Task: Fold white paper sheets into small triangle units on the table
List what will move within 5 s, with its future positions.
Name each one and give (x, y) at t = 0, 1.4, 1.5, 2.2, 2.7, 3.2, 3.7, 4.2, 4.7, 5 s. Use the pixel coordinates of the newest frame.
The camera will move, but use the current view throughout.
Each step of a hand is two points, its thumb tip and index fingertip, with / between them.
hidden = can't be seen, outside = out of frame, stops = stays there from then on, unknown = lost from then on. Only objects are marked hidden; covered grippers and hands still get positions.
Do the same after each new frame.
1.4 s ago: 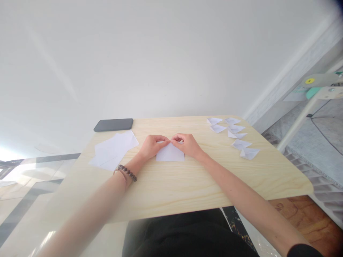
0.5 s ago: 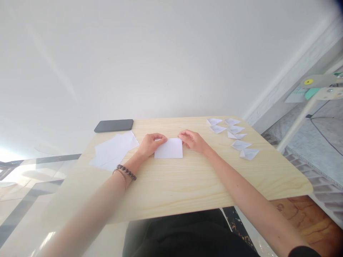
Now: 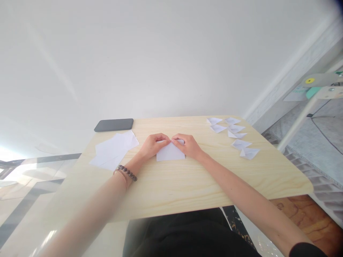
white paper sheet with folds: (171, 151) (177, 150) (176, 150) (174, 152) (181, 147) (171, 154) (170, 151) (171, 151) (172, 151) (178, 148)
left hand: (171, 141)/(170, 143) (165, 140)/(168, 143) (164, 137)/(169, 143) (170, 142)/(169, 145) (167, 141)/(167, 143) (170, 143)/(169, 146) (170, 141)/(168, 144) (169, 140)/(167, 144) stops
right hand: (174, 141)/(172, 143) (180, 140)/(178, 143) (179, 140)/(178, 144) (177, 142)/(175, 145) (183, 138)/(183, 142) (174, 143)/(172, 146) (182, 142)/(181, 146) (184, 140)/(184, 144) (179, 141)/(179, 145) (185, 138)/(185, 141)

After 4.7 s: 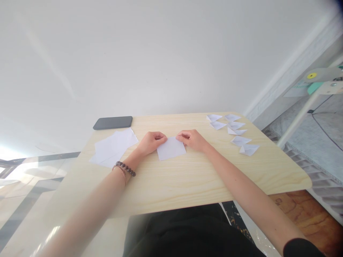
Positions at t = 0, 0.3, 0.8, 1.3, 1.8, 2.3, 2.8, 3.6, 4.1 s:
white paper sheet with folds: (171, 148) (178, 145) (175, 147) (171, 143) stops
left hand: (167, 139)/(166, 142) (166, 137)/(166, 141) (168, 141)/(170, 136) (166, 141)/(169, 136) (164, 141)/(169, 134) (165, 141)/(170, 137) (166, 141)/(170, 137) (169, 140)/(170, 138) (171, 139)/(170, 134)
right hand: (178, 138)/(178, 142) (184, 135)/(184, 138) (180, 137)/(181, 139) (179, 138)/(174, 137) (181, 141)/(172, 139) (180, 141)/(171, 139) (181, 142)/(171, 141) (182, 139)/(178, 142) (184, 138)/(181, 142)

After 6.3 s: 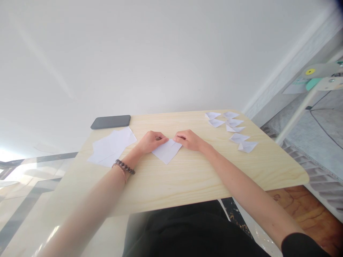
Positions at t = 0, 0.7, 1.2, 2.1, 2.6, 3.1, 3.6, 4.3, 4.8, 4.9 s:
white paper sheet with folds: (167, 151) (173, 150) (170, 148) (172, 137) (173, 134) stops
left hand: (168, 140)/(166, 144) (165, 140)/(165, 144) (167, 138)/(168, 139) (164, 138)/(169, 137) (167, 141)/(172, 137) (169, 143)/(173, 138) (170, 144)/(178, 139) stops
right hand: (176, 140)/(181, 145) (179, 139)/(181, 143) (176, 138)/(177, 140) (176, 138)/(173, 134) (176, 138)/(174, 137) (179, 131)/(181, 137) (179, 132)/(181, 135) (180, 132)/(182, 135) (179, 133)/(182, 134) (179, 135)/(181, 133)

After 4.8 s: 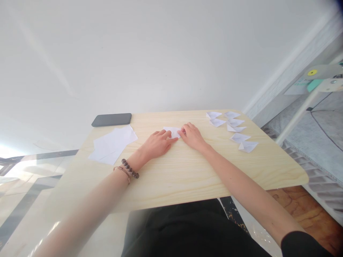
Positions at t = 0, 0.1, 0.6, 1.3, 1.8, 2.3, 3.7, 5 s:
left hand: (170, 144)/(178, 140) (170, 144)/(179, 140) (170, 143)/(178, 140) (169, 144)/(175, 142) (168, 145)/(176, 141) (170, 145)/(176, 143) (165, 137)/(165, 128) (167, 139)/(168, 128)
right hand: (180, 132)/(182, 133) (179, 134)/(182, 132) (187, 133)/(184, 129) (178, 138)/(181, 131) (178, 138)/(181, 132) (183, 135)/(181, 130) (174, 140)/(175, 130) (175, 140)/(174, 132)

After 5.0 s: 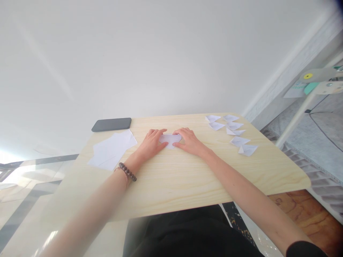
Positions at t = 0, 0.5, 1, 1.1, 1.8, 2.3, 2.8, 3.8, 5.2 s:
left hand: (167, 143)/(167, 132) (168, 144)/(169, 143) (168, 144)/(167, 143) (167, 143)/(166, 143) (166, 142)/(162, 134) (169, 140)/(165, 137) (169, 141)/(166, 135) (168, 143)/(168, 137) (163, 138)/(165, 137)
right hand: (175, 144)/(173, 136) (175, 144)/(175, 144) (179, 140)/(175, 142) (180, 140)/(179, 141) (177, 140)/(175, 136) (175, 139)/(175, 137) (174, 142)/(173, 141) (176, 139)/(175, 139) (182, 143)/(175, 138)

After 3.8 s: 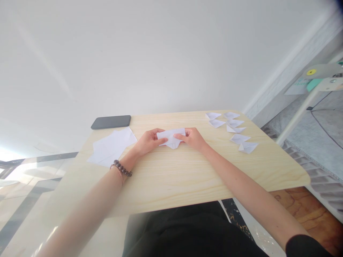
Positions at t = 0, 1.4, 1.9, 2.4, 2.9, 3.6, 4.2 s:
right hand: (175, 136)/(174, 136) (182, 141)/(175, 136) (178, 142)/(176, 138) (178, 139)/(174, 135) (177, 138)/(175, 137) stops

